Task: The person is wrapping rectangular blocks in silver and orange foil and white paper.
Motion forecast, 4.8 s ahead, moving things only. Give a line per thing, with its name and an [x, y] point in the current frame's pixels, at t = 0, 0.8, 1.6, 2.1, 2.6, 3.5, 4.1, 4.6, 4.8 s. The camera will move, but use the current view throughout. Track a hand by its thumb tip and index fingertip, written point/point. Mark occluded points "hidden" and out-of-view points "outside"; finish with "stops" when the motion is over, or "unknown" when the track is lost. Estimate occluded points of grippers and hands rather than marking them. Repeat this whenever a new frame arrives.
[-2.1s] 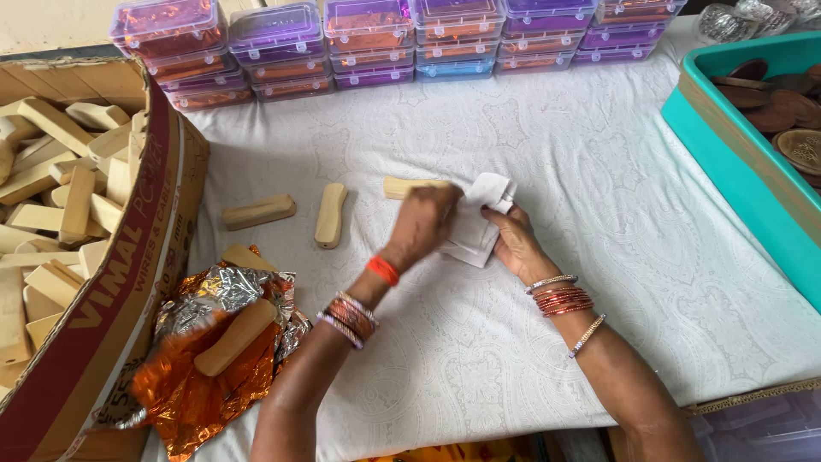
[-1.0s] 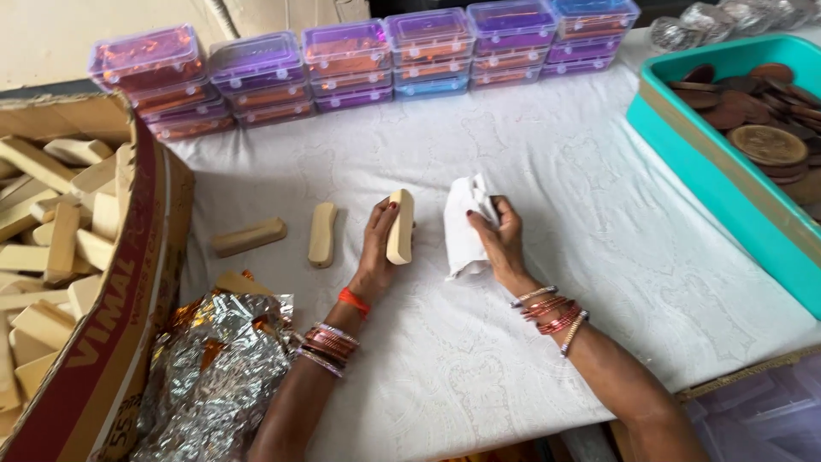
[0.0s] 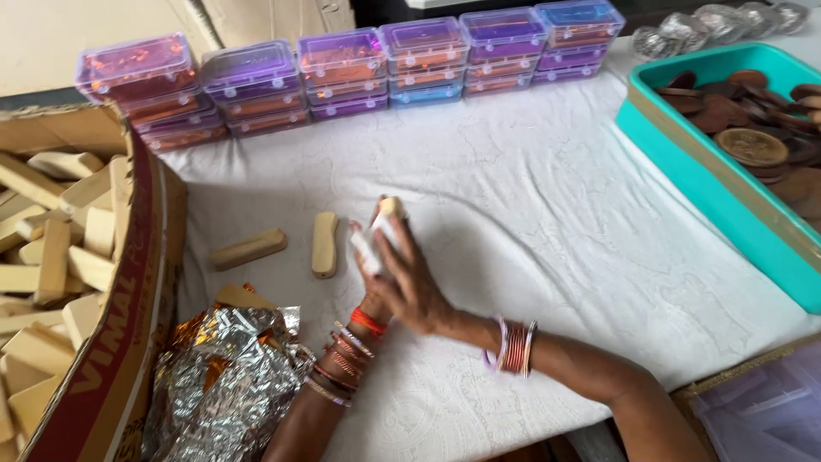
pale wooden block: [387, 225] [424, 258] [391, 223] [405, 229] [420, 251] [385, 230] [429, 261] [388, 233] [414, 260]
white folded cloth: [373, 248] [432, 219] [402, 232] [417, 225] [428, 206] [387, 230] [432, 231] [395, 276] [418, 229]
left hand: [346, 252]/[366, 216] [383, 237]/[418, 218] [384, 229]/[380, 201] [396, 235]/[396, 203] [399, 238]/[411, 213] [354, 233]/[365, 206] [402, 244]/[421, 219] [357, 235]/[376, 206] [387, 246]/[406, 223]
right hand: [374, 276]/[380, 227] [439, 210]/[451, 186] [408, 271]/[418, 230] [421, 256]/[427, 215] [429, 234]/[432, 194] [393, 268]/[389, 228] [435, 228]/[439, 194] [398, 284]/[394, 243] [424, 233]/[426, 199]

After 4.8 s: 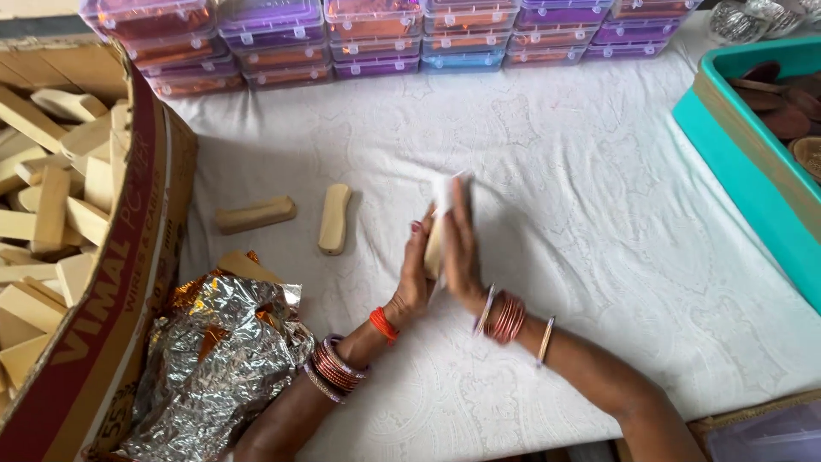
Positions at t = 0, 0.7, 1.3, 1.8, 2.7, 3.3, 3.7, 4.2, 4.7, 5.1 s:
pale wooden block: [435, 244] [450, 247] [460, 255] [456, 255] [450, 255] [409, 216] [454, 258] [446, 256] [417, 215] [414, 217]
white folded cloth: [444, 212] [471, 192] [479, 199] [439, 217] [469, 209] [406, 265] [472, 221] [450, 228] [417, 271] [419, 278]
left hand: [408, 226]/[431, 202] [420, 230]/[451, 202] [432, 240]/[461, 208] [420, 229]/[442, 199] [457, 254]/[455, 209] [389, 211]/[389, 183] [453, 250]/[452, 212] [443, 246]/[432, 202] [398, 223]/[402, 191] [402, 217]/[402, 189]
right hand: [449, 217]/[456, 179] [477, 200]/[488, 160] [485, 202]/[497, 167] [437, 243]/[452, 194] [482, 209]/[497, 176] [459, 251]/[458, 205] [498, 220]/[505, 172] [466, 240]/[476, 187] [460, 254]/[456, 213] [454, 255]/[459, 206]

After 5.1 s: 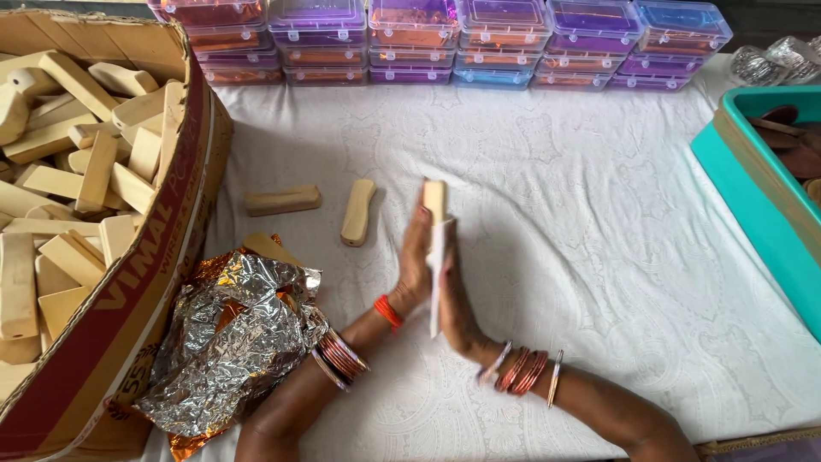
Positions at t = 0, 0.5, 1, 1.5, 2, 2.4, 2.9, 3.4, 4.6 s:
pale wooden block: [435, 213] [478, 260] [484, 264] [454, 233] [430, 218] [471, 262] [464, 267] [437, 217] [456, 237]
white folded cloth: [437, 269] [494, 213] [505, 212] [451, 244] [424, 267] [494, 219] [479, 218] [431, 247] [474, 230]
left hand: [426, 211]/[425, 186] [473, 242]/[475, 213] [479, 248]/[483, 218] [444, 233]/[447, 208] [420, 218]/[420, 195] [471, 249]/[475, 218] [450, 239]/[471, 214] [406, 215]/[433, 195] [462, 249]/[466, 210]
right hand: [475, 248]/[480, 206] [507, 225]/[511, 193] [525, 221]/[529, 181] [466, 252]/[479, 202] [431, 296]/[436, 243] [496, 227]/[514, 198] [474, 228]/[505, 188] [432, 280]/[439, 237] [486, 205]/[461, 201]

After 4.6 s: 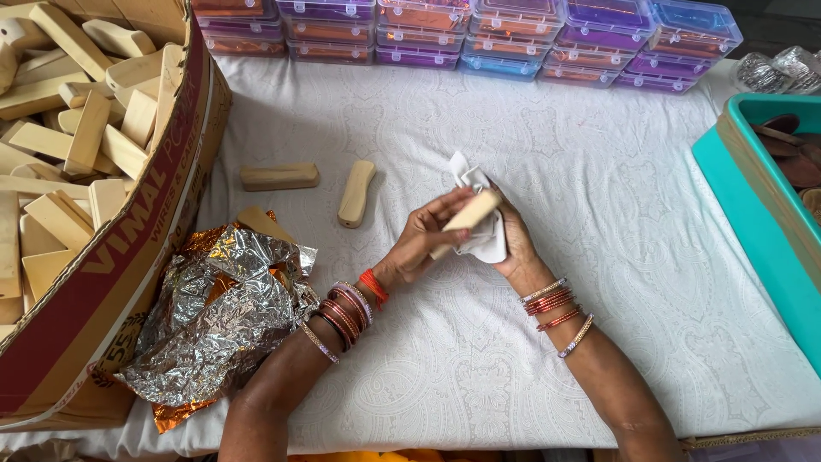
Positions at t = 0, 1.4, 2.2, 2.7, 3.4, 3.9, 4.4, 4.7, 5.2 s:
pale wooden block: [464, 223] [467, 204] [459, 207] [465, 208] [464, 200] [452, 204] [484, 250] [449, 206] [440, 204]
white folded cloth: [481, 218] [448, 242] [454, 249] [455, 234] [445, 245] [446, 242] [491, 207] [441, 257] [426, 263]
left hand: [469, 236]/[476, 197] [447, 220]/[441, 179] [462, 225]/[447, 183] [457, 228]/[454, 194] [437, 228]/[444, 195] [436, 213]/[445, 190] [468, 236]/[484, 208] [421, 209]/[442, 184] [439, 235]/[438, 197]
right hand: [496, 193]/[470, 188] [469, 234]/[490, 189] [472, 240]/[491, 201] [469, 239]/[493, 195] [460, 251]/[478, 200] [455, 253]/[471, 212] [509, 206]/[520, 183] [448, 256]/[470, 213] [484, 218]/[471, 203]

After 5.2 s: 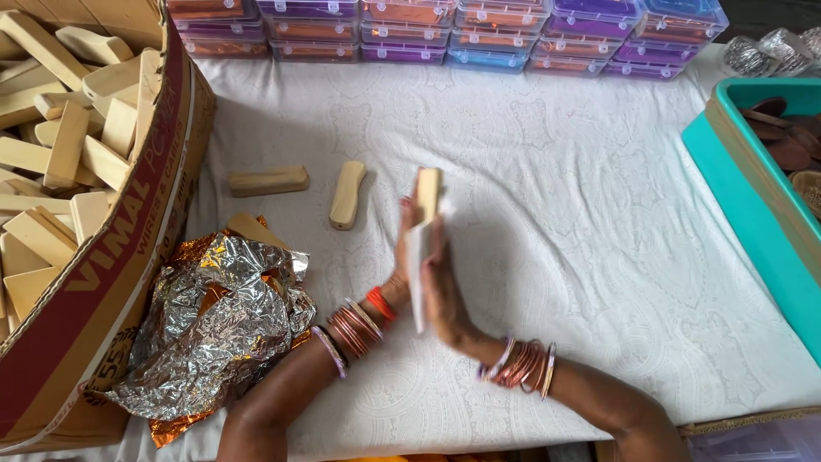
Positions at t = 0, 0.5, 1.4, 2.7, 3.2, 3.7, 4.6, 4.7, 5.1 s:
pale wooden block: [427, 203] [472, 252] [423, 203] [434, 197] [440, 234] [456, 228] [422, 191] [412, 189] [457, 234]
white folded cloth: [417, 263] [495, 197] [408, 262] [416, 262] [451, 200] [466, 170] [405, 249] [398, 253] [465, 165]
left hand: [426, 235]/[425, 195] [469, 241]/[475, 212] [408, 198]/[406, 166] [405, 203]/[417, 164] [422, 211]/[440, 175] [469, 223]/[459, 175] [405, 191]/[404, 159] [398, 189]/[399, 158] [457, 220]/[461, 186]
right hand: [472, 214]/[460, 199] [504, 202]/[518, 169] [418, 273]/[427, 222] [420, 275]/[427, 222] [452, 217]/[467, 175] [495, 157]/[485, 135] [414, 257]/[429, 207] [408, 264]/[420, 213] [491, 164]/[493, 127]

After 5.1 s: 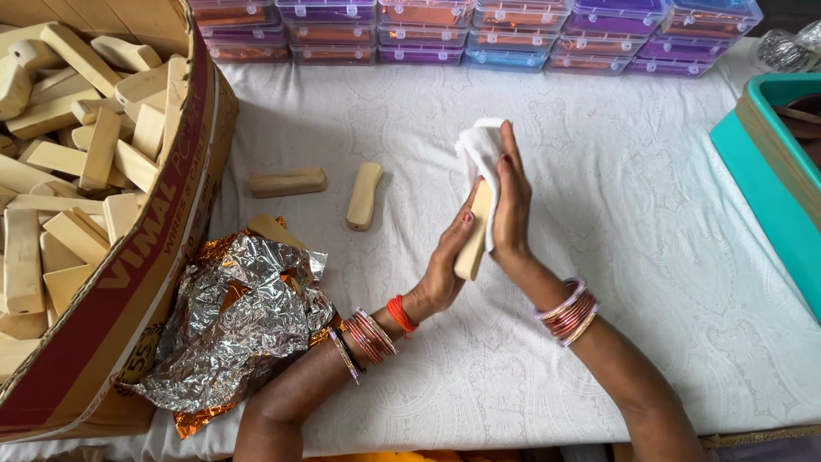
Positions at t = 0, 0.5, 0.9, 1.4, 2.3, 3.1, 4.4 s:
pale wooden block: [473, 231] [453, 250] [431, 189] [462, 234] [431, 190] [451, 181] hidden
white folded cloth: [481, 163] [453, 203] [413, 248] [479, 179] [408, 246] [435, 231] [443, 212]
left hand: [473, 217]/[478, 184] [452, 212]/[457, 178] [416, 193]/[420, 160] [439, 200]/[472, 186] [402, 199]/[416, 173] [431, 201]/[445, 183] [442, 200]/[450, 169]
right hand: [507, 161]/[510, 125] [470, 196]/[487, 152] [435, 252]/[456, 200] [496, 165]/[513, 136] [422, 258]/[433, 206] [458, 237]/[472, 181] [458, 213]/[469, 165]

